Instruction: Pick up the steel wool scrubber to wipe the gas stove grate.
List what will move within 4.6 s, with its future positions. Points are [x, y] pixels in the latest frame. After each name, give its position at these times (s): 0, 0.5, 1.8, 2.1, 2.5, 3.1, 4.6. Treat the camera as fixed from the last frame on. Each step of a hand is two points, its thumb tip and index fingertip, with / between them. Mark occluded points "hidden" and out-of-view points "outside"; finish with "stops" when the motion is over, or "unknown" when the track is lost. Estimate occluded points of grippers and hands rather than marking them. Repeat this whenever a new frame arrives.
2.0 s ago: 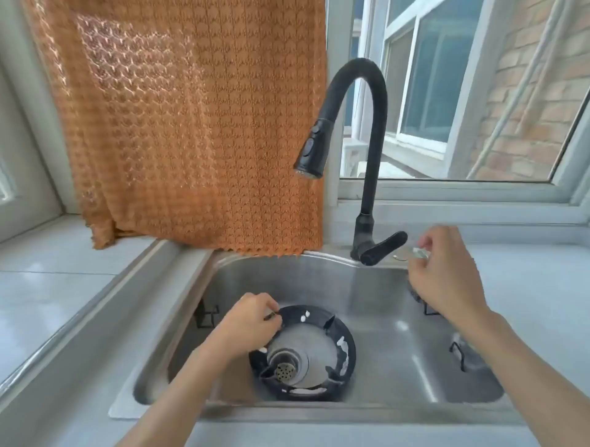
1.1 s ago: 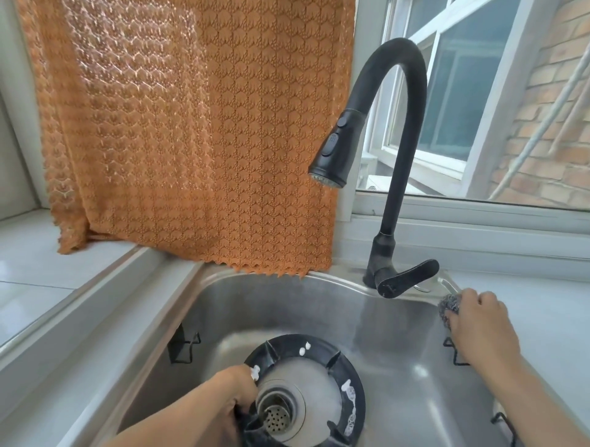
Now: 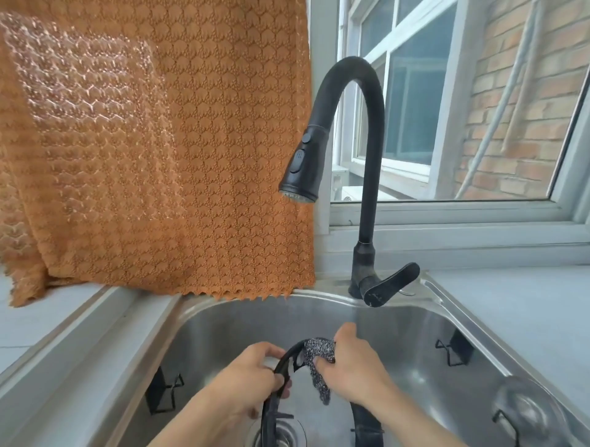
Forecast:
black ring-shaped gas stove grate: [321, 406] [324, 402] [329, 397] [325, 400] [315, 404] [304, 401] [305, 401]
steel wool scrubber: [319, 361] [318, 350] [332, 335] [301, 339] [296, 348] [340, 351] [299, 377]
left hand: [273, 380]/[287, 361] [284, 405]/[308, 341] [289, 399]/[322, 362] [287, 400]/[295, 369] [289, 395]/[297, 374] [267, 388]/[306, 364] [270, 383]/[313, 354]
right hand: [316, 352]/[336, 343] [308, 342]/[314, 337] [324, 326]/[335, 317] [291, 344]/[293, 327] [291, 354]/[284, 335] [336, 338]/[354, 328] [292, 370]/[289, 366]

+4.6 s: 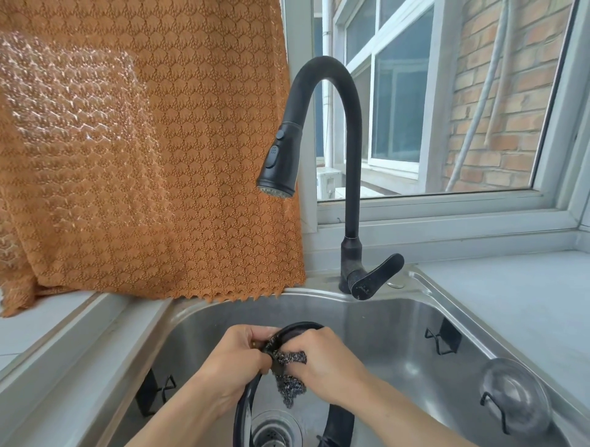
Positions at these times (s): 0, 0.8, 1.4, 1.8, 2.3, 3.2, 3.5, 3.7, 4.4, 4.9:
steel wool scrubber: [289, 371] [292, 355] [322, 346] [322, 370] [323, 369] [330, 357] [345, 334] [335, 338] [296, 334] [335, 341]
left hand: [260, 379]/[301, 348] [264, 377]/[302, 344] [272, 373]/[309, 338] [296, 372]/[330, 334] [294, 371]/[329, 333] [282, 366]/[320, 332] [278, 369]/[316, 332] [281, 370]/[318, 334] [268, 384]/[295, 358] [269, 381]/[310, 344]
right hand: [282, 365]/[279, 361] [289, 357]/[289, 341] [324, 338]/[330, 329] [325, 347]/[333, 356] [321, 349]/[335, 352] [312, 351]/[335, 347] [335, 328]/[352, 317] [328, 327]/[341, 322] [283, 337]/[292, 318] [331, 328]/[348, 315]

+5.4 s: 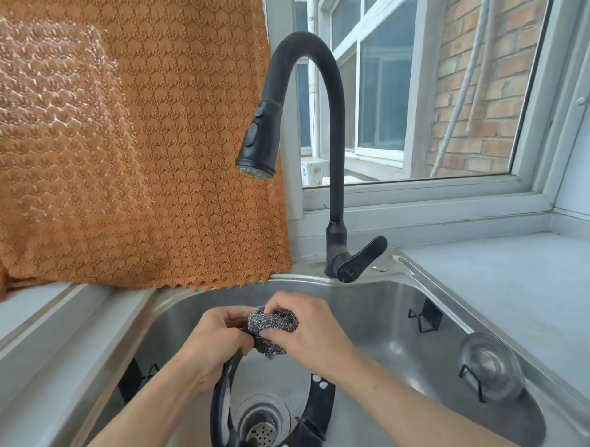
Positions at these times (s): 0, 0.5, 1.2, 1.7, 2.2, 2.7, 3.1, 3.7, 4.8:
black ring-shaped gas stove grate: [273, 389] [274, 382] [282, 382] [279, 381] [279, 379] [280, 378] [281, 379] [278, 379] [291, 381]
steel wool scrubber: [271, 328] [284, 362] [289, 359] [288, 348] [287, 348] [290, 343] [288, 337] [323, 352] [288, 334]
left hand: [244, 357]/[271, 325] [243, 358]/[274, 327] [254, 355]/[289, 323] [252, 357]/[283, 325] [252, 356]/[281, 321] [253, 357]/[281, 325] [251, 357]/[279, 325] [238, 363]/[269, 330] [268, 326]/[288, 328]
right hand: [261, 331]/[265, 315] [276, 355]/[286, 352] [282, 346]/[281, 342] [284, 336]/[285, 334] [282, 335]/[283, 334] [285, 328]/[291, 331] [285, 322]/[307, 328] [321, 347]/[331, 347] [286, 321]/[296, 325]

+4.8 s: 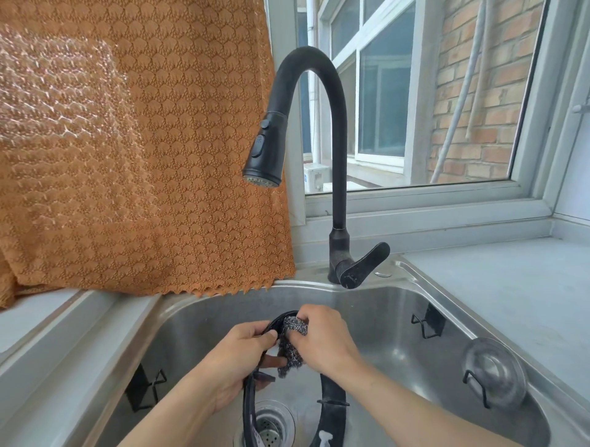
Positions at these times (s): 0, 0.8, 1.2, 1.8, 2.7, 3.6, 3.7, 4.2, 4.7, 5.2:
black ring-shaped gas stove grate: [295, 387] [296, 385] [299, 383] [301, 379] [293, 382] [291, 379] [292, 379] [289, 377] [286, 378] [291, 376]
steel wool scrubber: [291, 340] [309, 338] [297, 374] [295, 367] [293, 333] [306, 332] [307, 336] [283, 347] [278, 360] [300, 337]
left hand: [272, 331]/[292, 334] [273, 333]/[290, 337] [278, 332]/[299, 330] [286, 333]/[307, 324] [255, 293]/[291, 326] [272, 330]/[298, 324] [274, 329]/[298, 323] [273, 324]/[294, 318] [270, 320]/[291, 320] [284, 335]/[297, 323]
right hand: [290, 327]/[300, 330] [312, 322]/[320, 326] [295, 353]/[301, 358] [301, 346]/[298, 355] [280, 325]/[277, 317] [310, 318]/[323, 324] [313, 322]/[325, 328] [277, 334]/[281, 336] [270, 361]/[260, 349] [302, 326]/[318, 331]

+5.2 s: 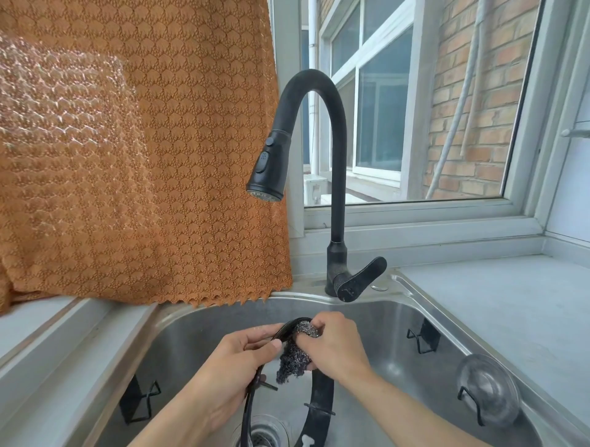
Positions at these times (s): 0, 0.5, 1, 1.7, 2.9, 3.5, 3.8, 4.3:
black ring-shaped gas stove grate: [288, 390] [288, 393] [286, 394] [285, 398] [294, 405] [287, 398] [291, 391] [291, 393]
steel wool scrubber: [297, 350] [305, 358] [301, 381] [286, 404] [295, 364] [302, 353] [303, 355] [290, 366]
left hand: [281, 348]/[294, 335] [291, 355]/[301, 339] [289, 349]/[304, 338] [274, 338]/[291, 337] [259, 367]/[274, 359] [259, 362]/[276, 354] [261, 361]/[279, 354] [282, 347]/[277, 354]
right hand: [299, 338]/[315, 344] [312, 344]/[323, 349] [303, 361]/[313, 365] [270, 396]/[272, 389] [298, 341]/[316, 350] [295, 331]/[309, 334] [309, 335]/[321, 341] [290, 343]/[300, 333]

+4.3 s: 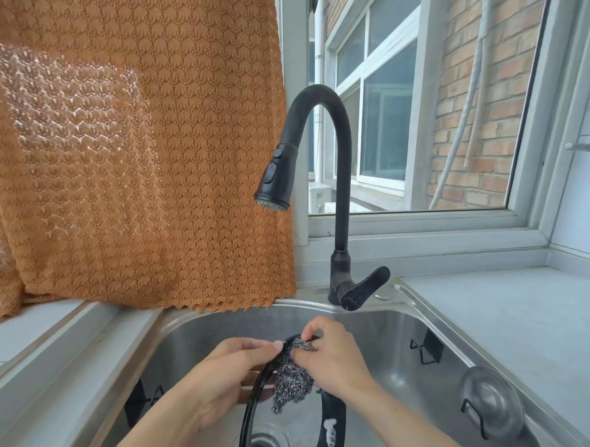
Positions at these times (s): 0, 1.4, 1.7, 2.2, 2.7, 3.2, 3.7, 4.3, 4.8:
black ring-shaped gas stove grate: [293, 401] [288, 413] [289, 410] [294, 407] [292, 404] [292, 404] [294, 405] [291, 407] [287, 406]
steel wool scrubber: [293, 374] [294, 364] [300, 363] [322, 377] [306, 356] [296, 335] [353, 351] [313, 336] [295, 355]
left hand: [286, 354]/[280, 362] [269, 354]/[286, 350] [270, 356]/[287, 351] [277, 357]/[293, 350] [274, 356]/[289, 350] [279, 356]/[293, 362] [282, 357]/[302, 347] [277, 353]/[294, 345] [274, 356]/[285, 346]
right hand: [293, 351]/[303, 341] [287, 357]/[290, 349] [297, 350]/[304, 346] [334, 361]/[340, 362] [311, 337]/[322, 343] [284, 337]/[281, 327] [347, 336]/[351, 336] [301, 325]/[315, 311] [286, 344]/[287, 335]

